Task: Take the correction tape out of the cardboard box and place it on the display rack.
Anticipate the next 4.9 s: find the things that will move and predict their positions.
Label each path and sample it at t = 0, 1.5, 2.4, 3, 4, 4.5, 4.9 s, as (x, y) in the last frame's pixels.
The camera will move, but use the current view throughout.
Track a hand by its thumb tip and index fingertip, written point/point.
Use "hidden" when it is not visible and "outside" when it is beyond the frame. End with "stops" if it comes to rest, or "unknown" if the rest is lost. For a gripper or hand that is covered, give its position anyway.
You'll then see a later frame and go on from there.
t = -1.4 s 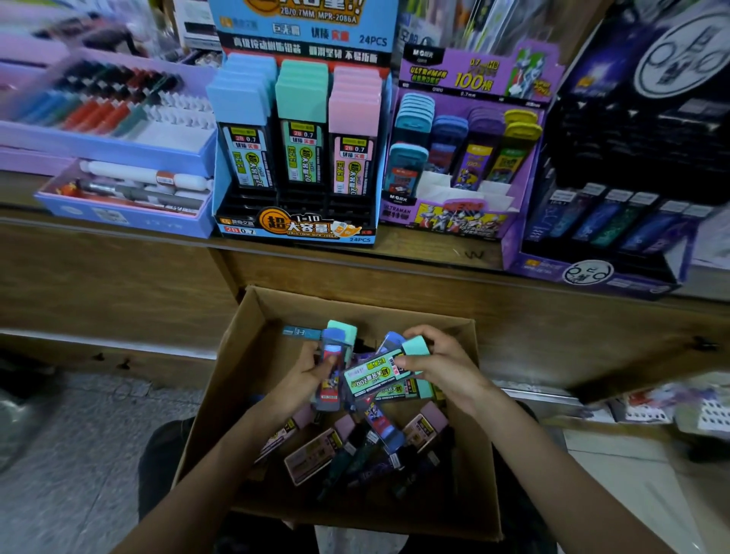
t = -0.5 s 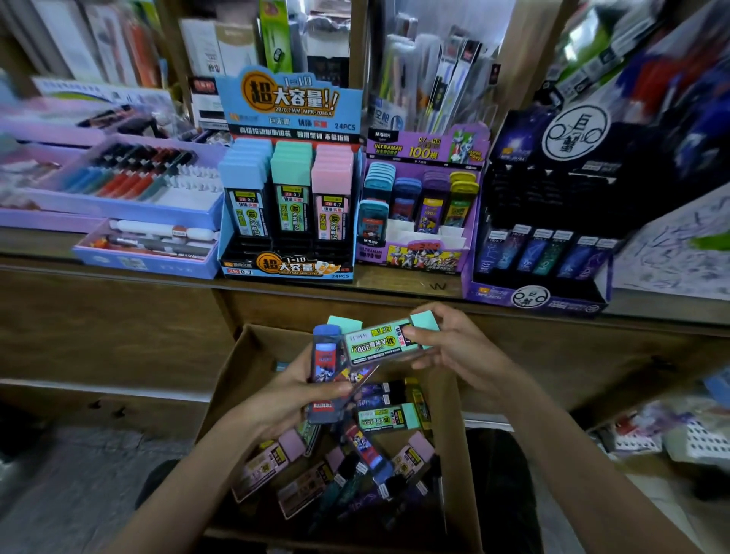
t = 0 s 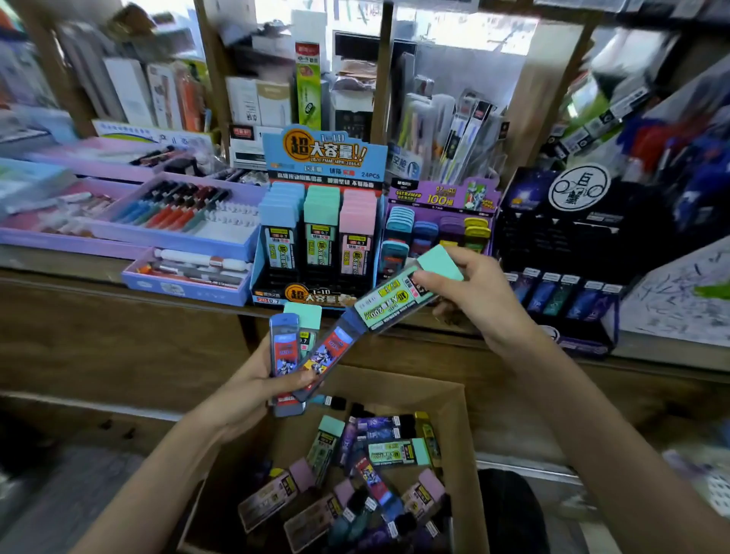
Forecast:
mint green lead refill case: (406, 290) (316, 233) stops
blue and red lead refill case: (330, 352) (266, 303) (454, 226) (424, 234) (426, 224) hidden hidden
blue and red lead refill case: (286, 362) (228, 325) (310, 305) (330, 303) (436, 248) (428, 238) (421, 242)
mint green lead refill case: (305, 326) (256, 295) (325, 289) (339, 284) (353, 313) (340, 311) (343, 313)
left hand: (317, 379)/(309, 338) (251, 324)/(251, 290) (313, 280)/(327, 270) (339, 281)/(348, 272) (365, 285)/(374, 284) (351, 283)/(362, 284) (350, 285)/(362, 286)
right hand: (414, 273)/(415, 265) (297, 223)/(304, 191) (451, 213)/(457, 196) (419, 231)/(428, 208) (448, 212)/(457, 202) (426, 217)/(430, 205) (417, 231)/(422, 207)

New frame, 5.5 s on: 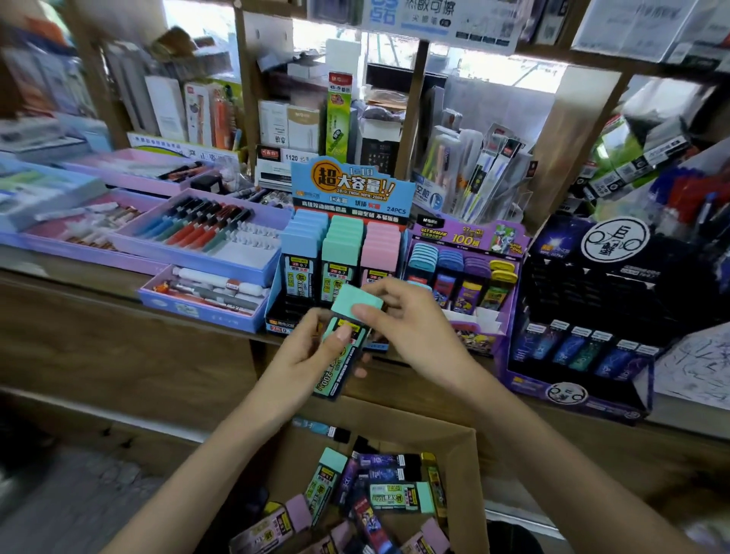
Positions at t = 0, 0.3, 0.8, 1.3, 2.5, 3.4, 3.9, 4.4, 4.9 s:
mint green lead refill case: (346, 342) (358, 254) (328, 267) (327, 273) (333, 278) stops
yellow lead refill case: (435, 484) (435, 484) (435, 484) (435, 484) (435, 484) (378, 498) (401, 505) (409, 524) (419, 476)
dark blue black-capped lead tube: (389, 461) (389, 461) (389, 461) (389, 461) (389, 461) (389, 461) (353, 481) (353, 496) (390, 463)
indigo black-capped lead tube: (391, 475) (391, 475) (391, 475) (391, 475) (391, 475) (391, 475) (360, 492) (361, 507) (383, 445)
mint green lead refill case: (401, 497) (401, 497) (401, 497) (401, 497) (397, 494) (390, 511) stops
mint green lead refill case: (323, 483) (323, 483) (323, 483) (323, 483) (328, 481) (338, 486) stops
left hand: (347, 328)/(353, 317) (306, 338)/(298, 294) (297, 331)/(301, 312) (297, 329)/(301, 311) (331, 487)/(333, 463) (336, 520)/(316, 478) (353, 498)/(346, 466) (352, 512)/(342, 495) (395, 466)/(398, 462)
right hand: (351, 304)/(350, 294) (359, 227)/(362, 215) (323, 244)/(323, 231) (321, 253)/(323, 238) (401, 490)/(402, 471) (387, 497)/(405, 468) (392, 500)/(394, 492) (399, 519)/(398, 507) (412, 472)/(416, 463)

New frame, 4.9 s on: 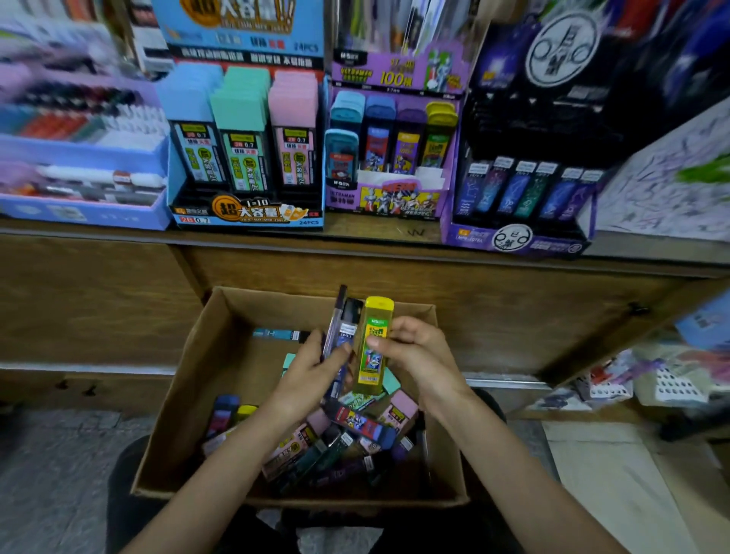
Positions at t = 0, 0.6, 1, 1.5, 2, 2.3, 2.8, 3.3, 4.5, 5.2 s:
yellow lead refill case: (373, 344) (388, 252) (465, 84) (435, 142) (433, 148) stops
dark blue black-capped lead tube: (346, 340) (359, 245) (349, 210) (339, 208) (356, 196) (456, 168) (519, 167) (501, 181) (500, 187) (500, 187)
indigo black-capped lead tube: (334, 323) (394, 145) (375, 54) (342, 73) (351, 64) (398, 107) (439, 172) (440, 184) (548, 175) (519, 194)
left hand: (350, 341)/(353, 338) (377, 267)/(371, 256) (349, 190)/(362, 207) (340, 189)/(351, 199) (357, 166)/(369, 176) (353, 155)/(387, 191) (405, 206)/(407, 204) (413, 216)/(414, 210) (464, 213)/(446, 183) (422, 263)/(423, 247)
right hand: (366, 342)/(370, 334) (402, 212)/(405, 205) (478, 63)/(483, 50) (443, 104)/(448, 98) (376, 162)/(372, 171) (483, 139)/(483, 133) (527, 142)/(526, 133) (510, 155)/(506, 139) (549, 164)/(553, 149) (536, 199)/(541, 186)

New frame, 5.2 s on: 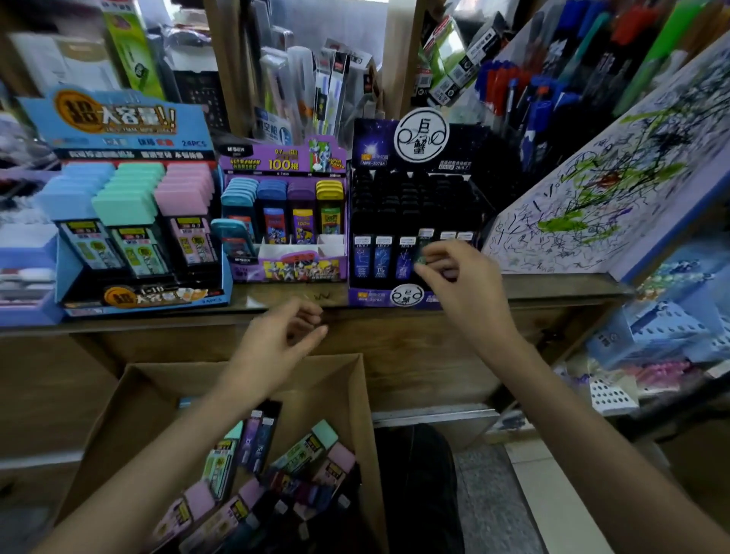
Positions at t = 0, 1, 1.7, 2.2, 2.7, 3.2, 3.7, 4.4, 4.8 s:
blue and red lead refill case: (299, 489) (317, 469) (257, 436) (244, 409) (340, 290) (279, 194) (271, 216) hidden hidden
mint green lead refill case: (303, 449) (313, 452) (267, 426) (233, 380) (229, 324) (199, 293) (195, 291) (158, 231) (139, 242)
left hand: (324, 329)/(324, 313) (323, 479)/(291, 446) (266, 434)/(266, 434) (221, 394)/(227, 395) (211, 333)/(225, 325) (174, 300)/(191, 290) (171, 299)/(183, 286) (121, 316)/(106, 288) (118, 319)/(108, 295)
right hand: (416, 263)/(421, 249) (365, 446)/(369, 419) (327, 434)/(326, 419) (252, 387)/(248, 381) (356, 268)/(347, 265) (277, 176)/(276, 164) (258, 188)/(265, 173) (115, 184)/(125, 179) (83, 200)/(95, 191)

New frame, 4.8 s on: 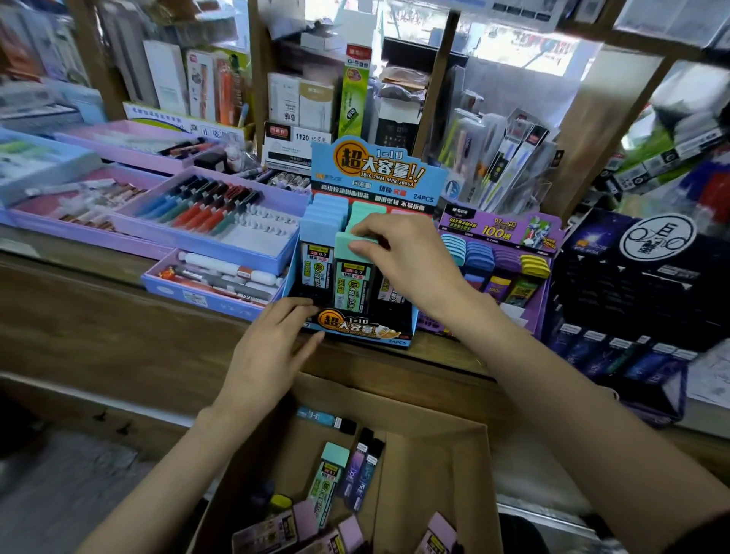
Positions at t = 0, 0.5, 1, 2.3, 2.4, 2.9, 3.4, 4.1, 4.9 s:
mint green lead refill case: (326, 481) (326, 481) (326, 481) (301, 456) (300, 455) (303, 456) (348, 429) (373, 263) (352, 284)
pink-purple black-capped lead tube: (356, 464) (356, 464) (356, 464) (347, 457) (346, 457) (367, 450) (392, 392) (404, 223) (381, 252)
dark teal black-capped lead tube: (366, 474) (366, 474) (366, 474) (359, 458) (359, 457) (370, 460) (405, 407) (428, 245) (403, 273)
left hand: (318, 337)/(315, 313) (308, 333)/(314, 304) (297, 467)/(302, 457) (312, 463)/(303, 447) (310, 462)/(301, 445) (314, 458)/(312, 448) (352, 426)/(356, 413) (331, 334)/(327, 301) (321, 325)/(322, 295)
right hand: (348, 237)/(350, 228) (355, 250)/(358, 223) (383, 418)/(376, 411) (334, 463)/(374, 457) (340, 466)/(373, 458) (353, 465)/(359, 464) (372, 407)/(374, 403) (388, 242)/(398, 220) (366, 272)/(392, 251)

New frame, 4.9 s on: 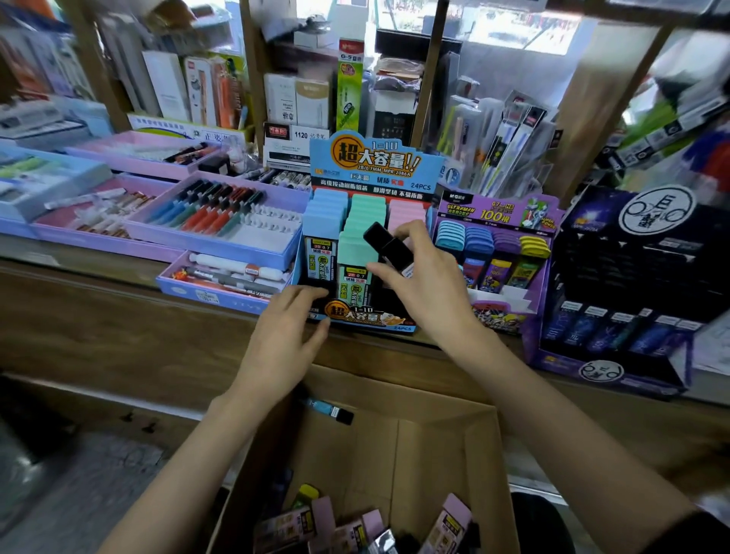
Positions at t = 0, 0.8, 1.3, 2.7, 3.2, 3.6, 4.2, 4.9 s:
pink-purple black-capped lead tube: (381, 241) (435, 325) (509, 343) outside (656, 340) (644, 339) (656, 337) (656, 337)
dark teal black-capped lead tube: (401, 259) (451, 361) (649, 334) (631, 336) stops
pink lead refill case: (446, 527) (446, 527) (446, 527) (446, 527) (446, 527) (446, 527) (446, 527) (426, 514)
left hand: (328, 314)/(327, 286) (450, 369)/(457, 360) (528, 362)/(527, 361) (666, 321)/(690, 287) (632, 320)/(652, 288) (635, 319)/(649, 284) (439, 517)/(432, 490) (426, 506)/(416, 497)
right hand: (367, 262)/(391, 239) (450, 331)/(444, 324) (671, 305)/(688, 301) outside (696, 330)/(688, 313) (685, 327)/(678, 323) (493, 474)/(500, 452) (495, 481)/(497, 462)

